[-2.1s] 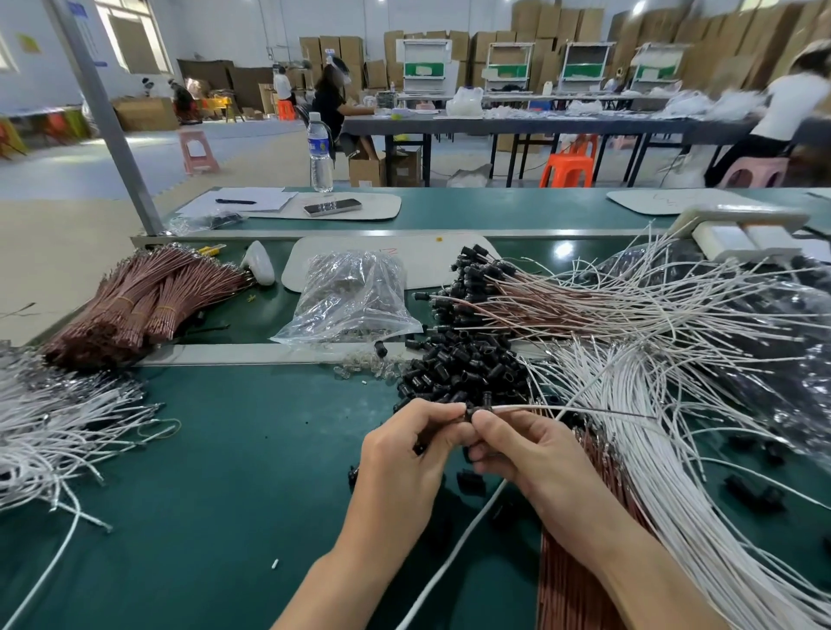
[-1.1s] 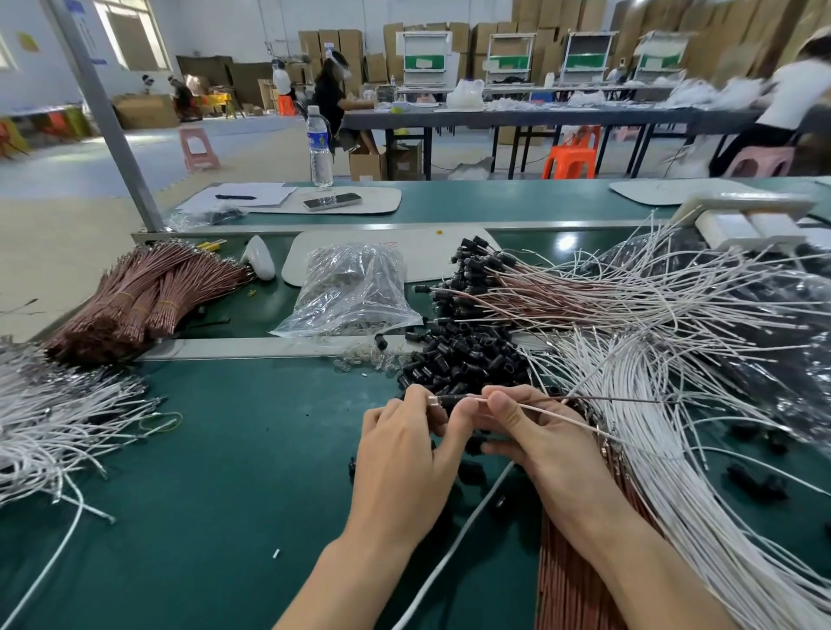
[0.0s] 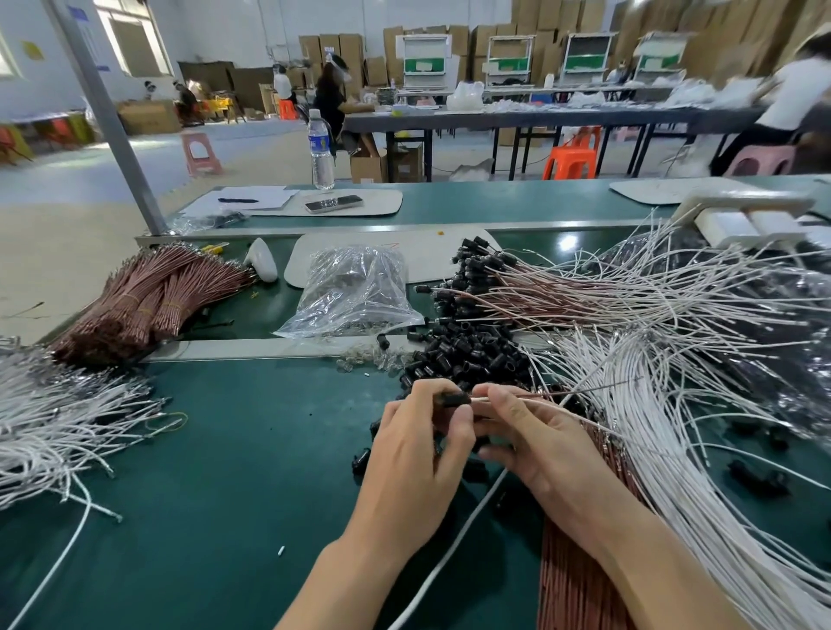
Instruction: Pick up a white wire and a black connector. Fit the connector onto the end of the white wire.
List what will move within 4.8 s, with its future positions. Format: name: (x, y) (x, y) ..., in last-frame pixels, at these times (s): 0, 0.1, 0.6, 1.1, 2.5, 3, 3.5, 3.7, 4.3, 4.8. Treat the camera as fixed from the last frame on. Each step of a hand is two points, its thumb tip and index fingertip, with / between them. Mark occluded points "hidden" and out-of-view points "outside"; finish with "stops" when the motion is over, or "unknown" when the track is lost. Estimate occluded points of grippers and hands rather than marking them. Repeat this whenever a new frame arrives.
black connector with white and brown wires: (506, 400) (509, 401) (487, 386) (594, 231) hidden hidden hidden hidden hidden hidden
brown wire: hidden hidden hidden hidden (564, 485) (533, 469) (394, 347) (364, 357) (387, 365) (392, 366)
left hand: (468, 415)/(470, 403) (471, 417)/(469, 400) (373, 373)/(403, 412) (424, 232)/(477, 252) (555, 461)/(540, 478) (558, 404)/(545, 425) (377, 346)/(389, 347) (360, 356)/(373, 353) (392, 364)/(401, 362) (396, 366)/(408, 364)
right hand: (496, 386)/(463, 385) (494, 391)/(463, 389) (517, 375)/(499, 365) (791, 257)/(733, 250) (588, 330)/(578, 312) (590, 320)/(578, 307) (506, 361)/(509, 347) (505, 361)/(507, 356) (502, 379)/(491, 355) (506, 384)/(494, 360)

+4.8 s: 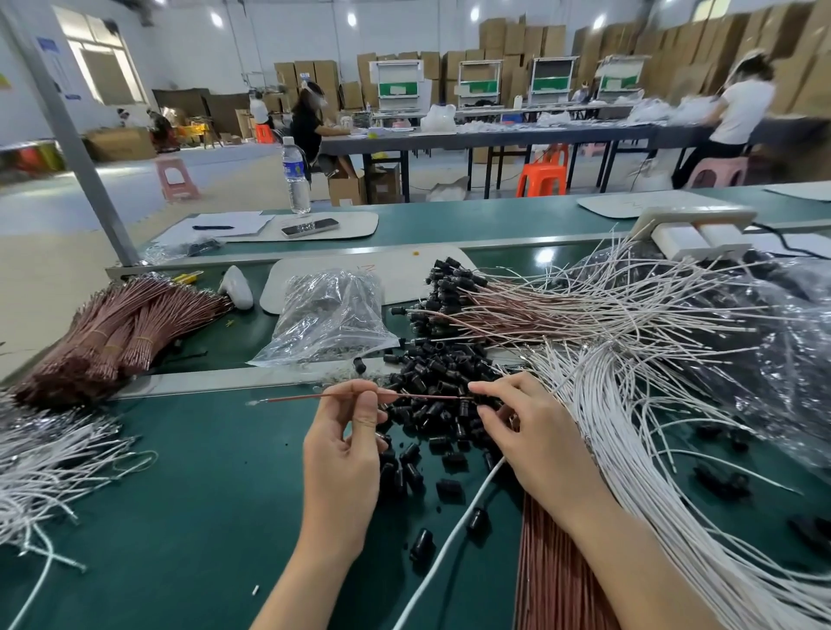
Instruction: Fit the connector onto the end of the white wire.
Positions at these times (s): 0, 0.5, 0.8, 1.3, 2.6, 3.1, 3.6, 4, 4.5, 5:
brown wire: (364, 395) (386, 398) (435, 411) (461, 400) (678, 385) (688, 383) (677, 368) (569, 433) (560, 440) (563, 443)
black connector: (484, 399) (481, 399) (463, 410) (477, 400) (628, 344) (636, 341) (625, 335) (489, 394) (468, 417) (473, 409)
white wire: hidden hidden hidden hidden hidden (603, 439) (560, 357) (361, 373) (303, 398) (305, 409)
left hand: (368, 394)/(379, 392) (388, 395)/(398, 395) (424, 409)/(430, 405) (382, 397)/(390, 397) (603, 412)/(581, 425) (591, 409)/(588, 427) (537, 260)/(546, 278) (310, 363)/(332, 370) (247, 396)/(264, 399) (362, 401)/(375, 395)
right hand: (480, 405)/(467, 381) (473, 408)/(466, 373) (466, 418)/(454, 396) (476, 413)/(469, 388) (627, 356)/(635, 333) (632, 353)/(641, 332) (617, 344)/(622, 323) (487, 401)/(471, 382) (467, 423)/(447, 406) (479, 418)/(462, 394)

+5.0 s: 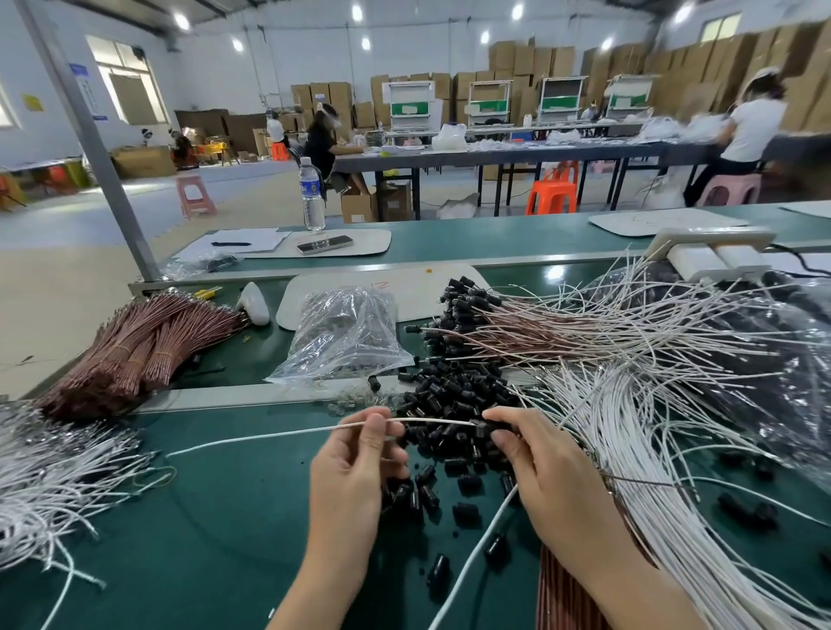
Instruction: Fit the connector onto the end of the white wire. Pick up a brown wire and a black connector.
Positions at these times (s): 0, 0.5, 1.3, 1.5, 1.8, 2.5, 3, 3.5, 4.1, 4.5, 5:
brown wire: (584, 468) (592, 465) (574, 467) (568, 469) (565, 473) (430, 411) (389, 406) (538, 445) (550, 439) stops
black connector: (492, 430) (498, 430) (477, 444) (470, 451) (466, 451) (330, 398) (289, 404) (443, 437) (472, 441) stops
white wire: (325, 427) (318, 429) (342, 436) (351, 449) (349, 452) (373, 393) (441, 371) (551, 446) (563, 439) stops
left hand: (381, 420)/(394, 415) (353, 417)/(367, 412) (413, 432)/(426, 429) (444, 445)/(459, 441) (451, 450)/(462, 444) (318, 402)/(331, 398) (274, 402)/(288, 401) (420, 424)/(438, 425) (437, 443)/(441, 431) (427, 435)/(441, 440) (441, 448)/(452, 460)
right hand: (498, 440)/(480, 415) (489, 447)/(488, 427) (474, 462)/(463, 439) (469, 465)/(461, 442) (462, 471)/(456, 438) (530, 412)/(523, 410) (622, 381)/(597, 374) (467, 435)/(457, 396) (492, 430)/(487, 393) (495, 430)/(489, 395) (494, 429)/(483, 397)

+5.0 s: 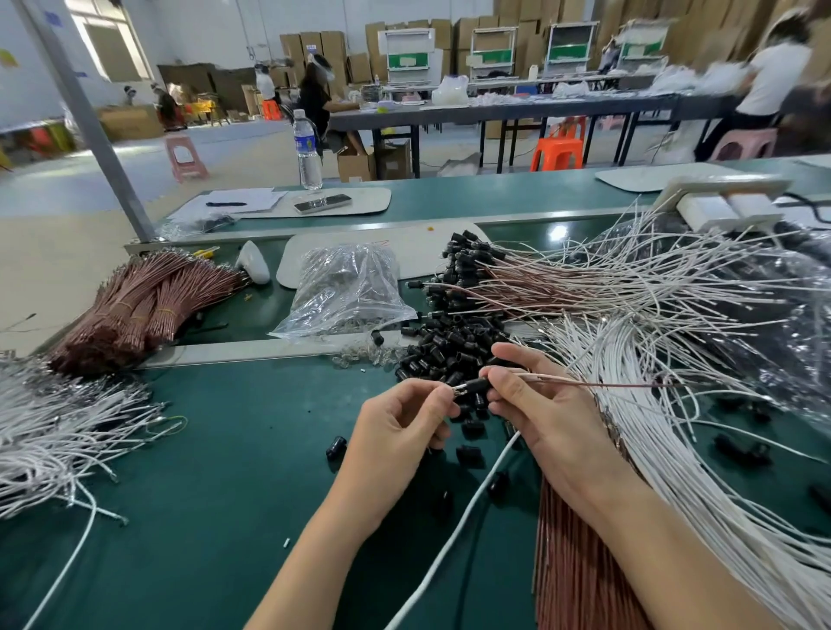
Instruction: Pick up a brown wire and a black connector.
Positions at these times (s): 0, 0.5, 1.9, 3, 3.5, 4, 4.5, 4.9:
brown wire: (558, 382) (568, 392) (564, 386) (572, 374) (603, 367) (593, 368) (584, 372) (584, 372)
black connector: (478, 386) (470, 394) (498, 387) (499, 378) (521, 363) stops
white wire: (571, 381) (581, 397) (570, 387) (572, 376) (603, 374) (606, 377) (610, 385) (623, 390)
small clear part: hidden hidden hidden hidden hidden (459, 371) (473, 381) (476, 381)
left hand: (446, 392)/(456, 403) (449, 395)/(459, 403) (455, 399)/(465, 401) (459, 400)/(467, 405) (335, 357)/(322, 350) (461, 379)/(457, 375) (471, 388)/(471, 392) (473, 389)/(473, 392)
right hand: (498, 368)/(487, 342) (479, 376)/(466, 369) (466, 402)/(474, 353) (467, 390)/(456, 381) (487, 374)/(473, 371) (496, 371)/(476, 370) stops

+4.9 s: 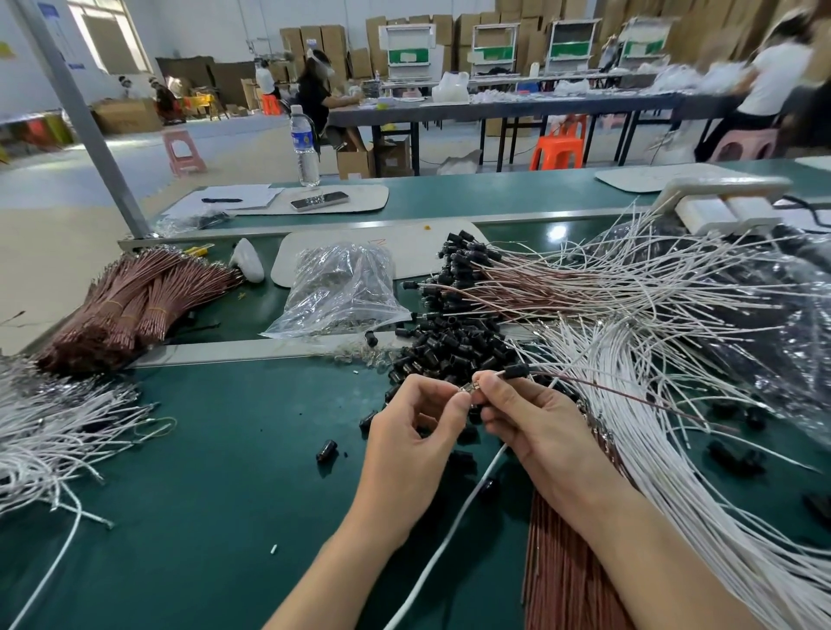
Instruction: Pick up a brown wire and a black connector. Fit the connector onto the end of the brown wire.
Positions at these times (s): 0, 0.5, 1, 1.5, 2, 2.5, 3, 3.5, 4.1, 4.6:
brown wire: (578, 379) (579, 379) (579, 380) (577, 379) (572, 380) (568, 394) (567, 390) (552, 366) (552, 379) (549, 386)
black connector: (515, 372) (516, 371) (515, 371) (513, 373) (511, 374) (502, 382) (504, 382) (485, 371) (469, 392) (458, 390)
white wire: (617, 399) (620, 397) (621, 397) (619, 397) (613, 399) (609, 405) (608, 403) (592, 385) (591, 391) (596, 410)
small clear part: (467, 387) (468, 388) (468, 389) (466, 394) (465, 391) (459, 395) (460, 399) (450, 386) hidden hidden
left hand: (465, 395)/(465, 398) (465, 397)/(465, 401) (467, 399)/(465, 400) (466, 404)/(464, 402) (470, 403)/(466, 394) (461, 404)/(457, 391) (461, 409)/(459, 395) (455, 398)/(446, 394) (456, 409)/(453, 398) (455, 399)/(448, 382)
right hand: (487, 378)/(467, 379) (485, 380)/(466, 379) (485, 382)/(467, 382) (482, 381)/(463, 385) (481, 384)/(463, 386) (474, 391)/(453, 396) (475, 392)/(456, 398) (492, 370)/(469, 368) (480, 374)/(462, 391) (483, 381)/(477, 371)

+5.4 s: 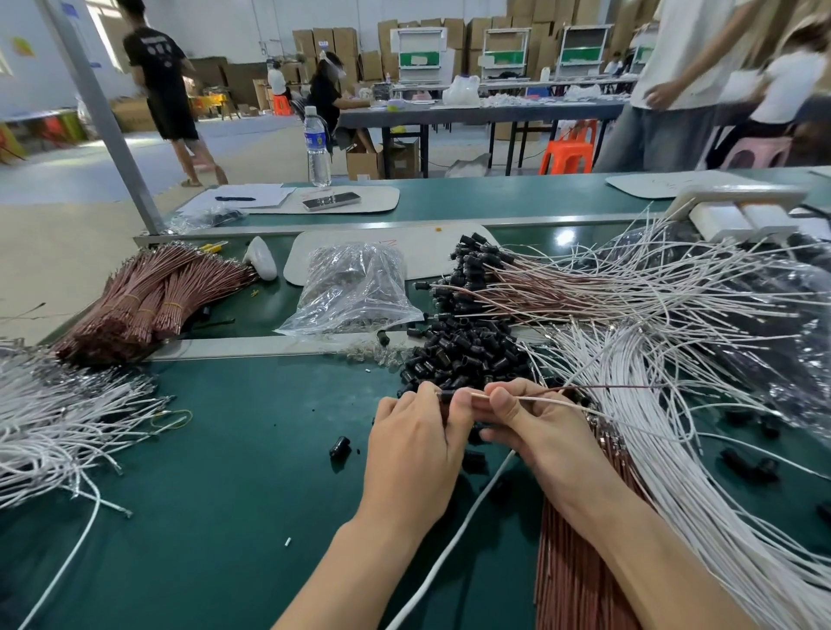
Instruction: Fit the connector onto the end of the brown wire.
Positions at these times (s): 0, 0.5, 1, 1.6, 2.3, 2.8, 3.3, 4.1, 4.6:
brown wire: (552, 391) (516, 378) (431, 327) (558, 268) hidden hidden hidden hidden hidden
black connector: (445, 396) (402, 377) (296, 329) (481, 248) hidden hidden hidden hidden hidden
white wire: (597, 414) (555, 387) (472, 327) (608, 271) hidden hidden hidden hidden hidden
brown wire: hidden hidden hidden hidden (581, 487) (554, 448) (331, 353) (393, 359) (387, 353)
black connector: hidden hidden hidden hidden hidden hidden (499, 388) (504, 353) (496, 358)
left hand: (460, 391)/(442, 426) (421, 373)/(431, 387) (290, 320)/(312, 317) (482, 236)/(463, 246) (577, 464)/(551, 480) (555, 368)/(558, 389) (307, 353)/(329, 354) (346, 355)/(365, 352) (344, 356)/(362, 352)
right hand: (493, 386)/(478, 392) (514, 369)/(496, 362) (551, 324)/(532, 308) (618, 267)/(608, 287) (606, 316)/(590, 301) (635, 302)/(621, 285) (481, 394)/(486, 367) (498, 362)/(500, 334) (506, 363)/(497, 348)

